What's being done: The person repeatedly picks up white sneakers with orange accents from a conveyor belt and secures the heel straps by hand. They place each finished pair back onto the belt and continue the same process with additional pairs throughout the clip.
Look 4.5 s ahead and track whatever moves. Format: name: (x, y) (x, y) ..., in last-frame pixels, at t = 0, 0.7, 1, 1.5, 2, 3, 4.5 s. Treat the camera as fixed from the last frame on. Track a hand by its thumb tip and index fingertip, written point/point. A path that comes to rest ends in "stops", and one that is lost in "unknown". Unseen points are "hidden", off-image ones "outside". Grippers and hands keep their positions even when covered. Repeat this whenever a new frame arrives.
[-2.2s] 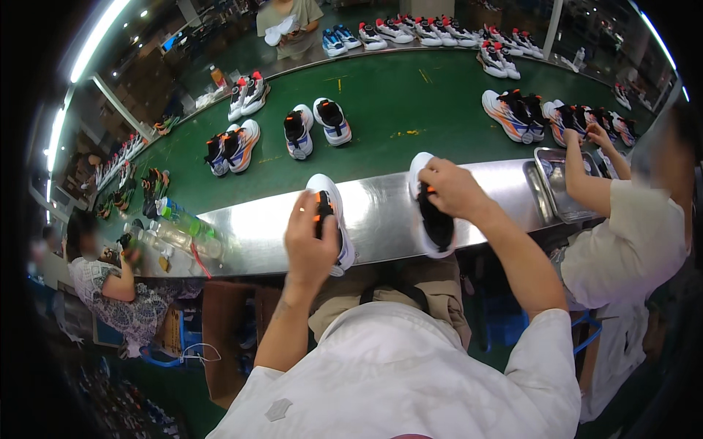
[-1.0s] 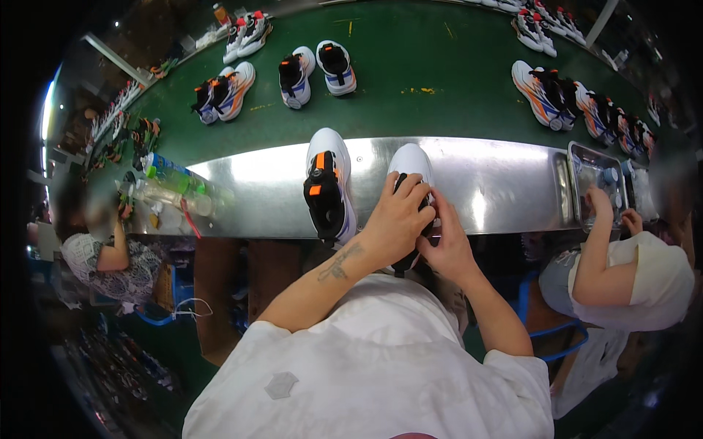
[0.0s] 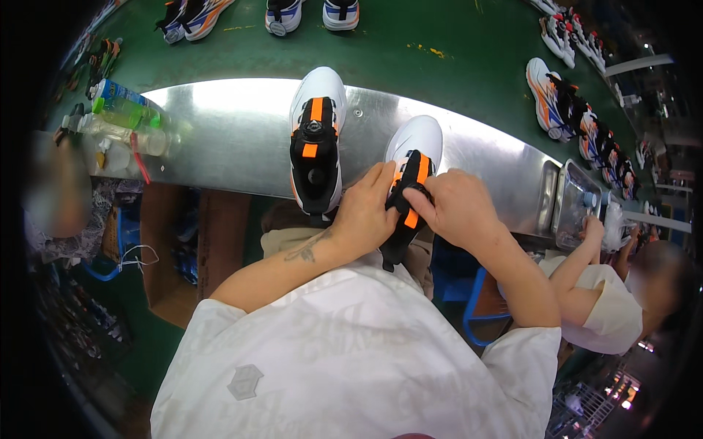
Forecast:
white sneaker with orange accents: (316, 143) (316, 143) (316, 143) (316, 143) (390, 132) (386, 3) (386, 3)
white sneaker with orange accents: (410, 187) (420, 194) (419, 192) (426, 195) (453, 141) (436, 19) (436, 19)
white sneaker with orange accents: (546, 99) (546, 99) (546, 99) (546, 99) (546, 99) (539, 99) (422, 171)
white sneaker with orange accents: (567, 109) (567, 109) (567, 109) (567, 109) (567, 109) (563, 106) (527, 186)
left hand: (388, 205)/(394, 162) (391, 203)/(398, 165) (390, 203)/(396, 163) (303, 184)/(304, 136) (330, 116)/(337, 114) (353, 119)/(357, 112) (399, 192)/(396, 170)
right hand: (411, 200)/(430, 194) (411, 207)/(430, 196) (402, 196)/(430, 209) (373, 270)/(384, 233) (389, 205)/(389, 162) (553, 130)/(557, 110) (426, 202)/(406, 171)

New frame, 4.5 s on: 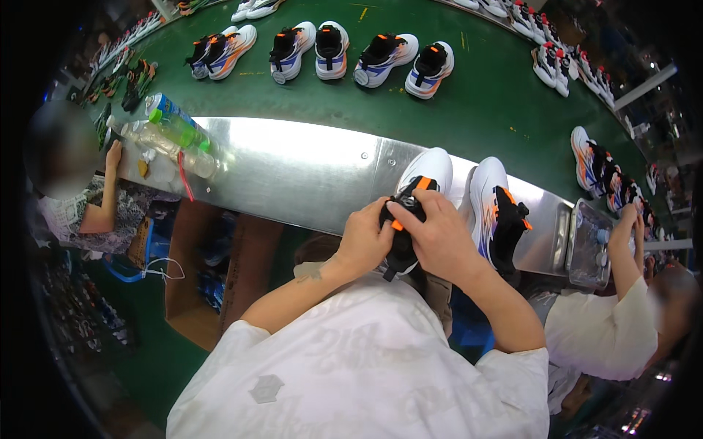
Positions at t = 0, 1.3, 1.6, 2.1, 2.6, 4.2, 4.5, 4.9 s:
white sneaker with orange accents: (415, 206) (408, 214) (409, 213) (408, 215) (407, 215) (334, 168) stops
white sneaker with orange accents: (498, 217) (498, 217) (498, 217) (498, 217) (498, 217) (502, 219) (449, 222) (463, 224)
left hand: (394, 225)/(392, 206) (394, 220)/(399, 193) (389, 220)/(400, 191) (387, 221)/(401, 192) (390, 222)/(402, 193) (322, 171)/(320, 140) (427, 241)/(422, 218) (436, 231)/(438, 207)
right hand: (417, 233)/(395, 203) (420, 224)/(427, 212) (407, 219)/(425, 211) (405, 213)/(424, 207) (409, 221)/(425, 211) (493, 219)/(490, 200) (424, 227)/(421, 215) (460, 231)/(455, 208)

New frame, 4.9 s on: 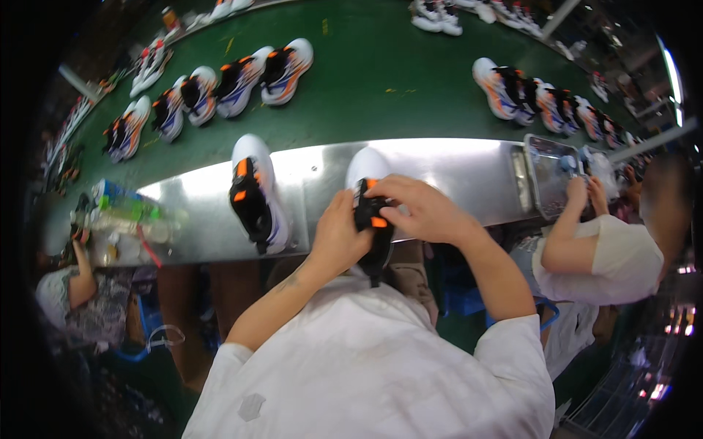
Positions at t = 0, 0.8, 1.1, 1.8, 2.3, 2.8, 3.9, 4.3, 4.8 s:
white sneaker with orange accents: (371, 209) (381, 210) (380, 211) (382, 211) stops
left hand: (365, 222)/(359, 198) (374, 219)/(369, 193) (374, 221)/(363, 191) (377, 224)/(365, 190) (376, 224)/(366, 192) (376, 223)/(366, 190) (380, 226)/(368, 207) (380, 224)/(371, 205) (375, 224)/(365, 203)
right hand: (382, 214)/(370, 194) (378, 219)/(398, 212) (380, 224)/(395, 212) (376, 220)/(392, 207) (380, 220)/(395, 211) (378, 221)/(399, 216) (391, 222)/(396, 205) (378, 215)/(399, 210) (397, 230)/(397, 201)

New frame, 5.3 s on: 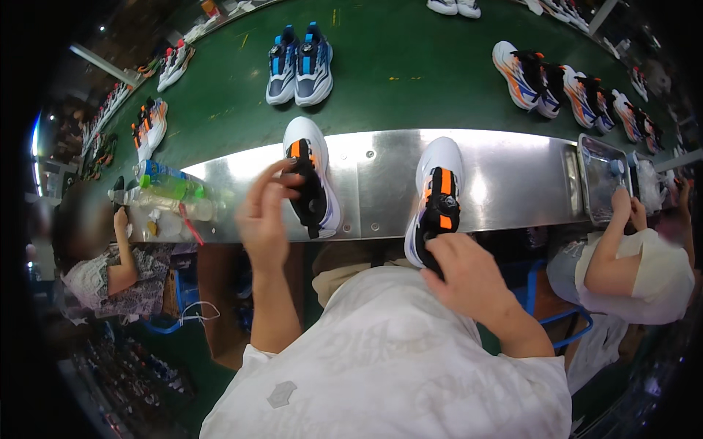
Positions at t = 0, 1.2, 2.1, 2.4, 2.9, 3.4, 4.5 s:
white sneaker with orange accents: (310, 177) (358, 178) (364, 181) (361, 193) (356, 176) (322, 69) (322, 69)
white sneaker with orange accents: (437, 203) (401, 164) (416, 166) (415, 168) (402, 147) (364, 49) (364, 49)
white sneaker with orange accents: (516, 75) (516, 75) (516, 75) (516, 75) (516, 75) (516, 75) (453, 158)
white sneaker with orange accents: (547, 87) (547, 87) (547, 87) (547, 87) (547, 87) (547, 87) (502, 162)
left hand: (281, 184)/(279, 160) (358, 177)/(359, 150) (409, 177)/(413, 164) (408, 173)/(417, 154) (286, 176)/(290, 175) (295, 177)/(296, 177) (402, 173)/(380, 165)
right hand: (426, 271)/(430, 248) (398, 224)/(382, 218) (404, 228)/(383, 216) (408, 234)/(391, 220) (390, 224)/(390, 199) (440, 75)/(439, 53) (483, 209)/(466, 180)

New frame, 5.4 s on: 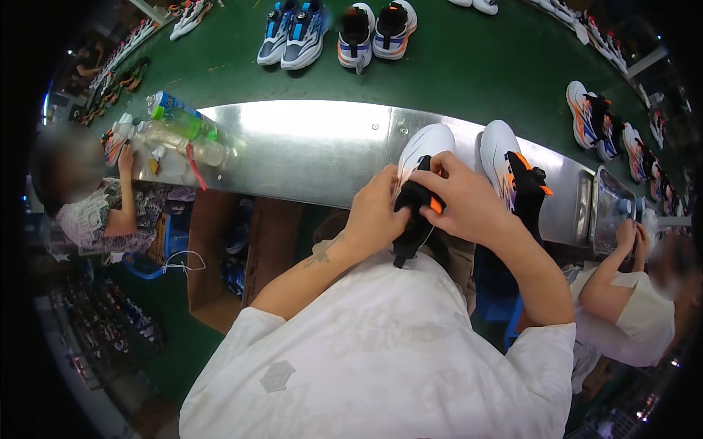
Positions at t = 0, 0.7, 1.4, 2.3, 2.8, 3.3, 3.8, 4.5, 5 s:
white sneaker with orange accents: (418, 191) (431, 193) (432, 194) (432, 194) (433, 196) stops
left hand: (402, 204)/(399, 176) (421, 198)/(421, 178) (415, 199)/(424, 171) (417, 200)/(423, 172) (416, 203)/(427, 175) (415, 203)/(427, 176) (421, 200)/(428, 174) (418, 199)/(430, 175) (420, 203)/(432, 179)
right hand: (428, 210)/(417, 180) (444, 204)/(443, 183) (430, 205)/(450, 199) (439, 214)/(448, 197) (447, 210)/(443, 193) (434, 206)/(455, 200) (422, 197)/(452, 209) (429, 200)/(451, 204) (436, 191)/(456, 200)

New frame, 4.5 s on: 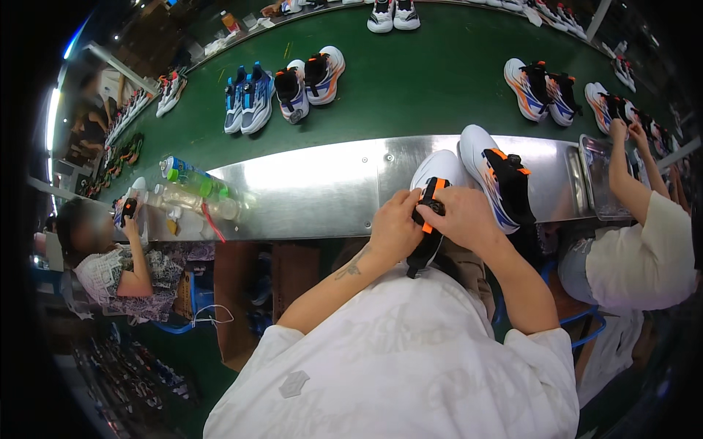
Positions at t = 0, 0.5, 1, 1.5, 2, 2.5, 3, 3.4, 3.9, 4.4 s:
white sneaker with orange accents: (432, 206) (433, 210) (432, 207) (339, 173) (334, 179) stops
white sneaker with orange accents: (497, 178) (497, 178) (497, 178) (495, 184) (433, 192) (437, 195) (441, 195) (446, 202) stops
left hand: (415, 216)/(421, 192) (417, 219)/(423, 195) (413, 218)/(418, 193) (329, 181)/(324, 170) (429, 209)/(424, 195) (452, 204)/(460, 187) (441, 202)/(431, 189) (437, 203)/(432, 192) (430, 212)/(432, 187) (429, 213)/(437, 188)
right hand: (423, 214)/(445, 213) (428, 204)/(449, 208) (437, 227)/(439, 192) (516, 195)/(503, 172) (444, 201)/(429, 193) (468, 209)/(466, 169) (452, 193)/(458, 182) (447, 197)/(461, 193) (441, 208)/(458, 196) (447, 212)/(458, 198)

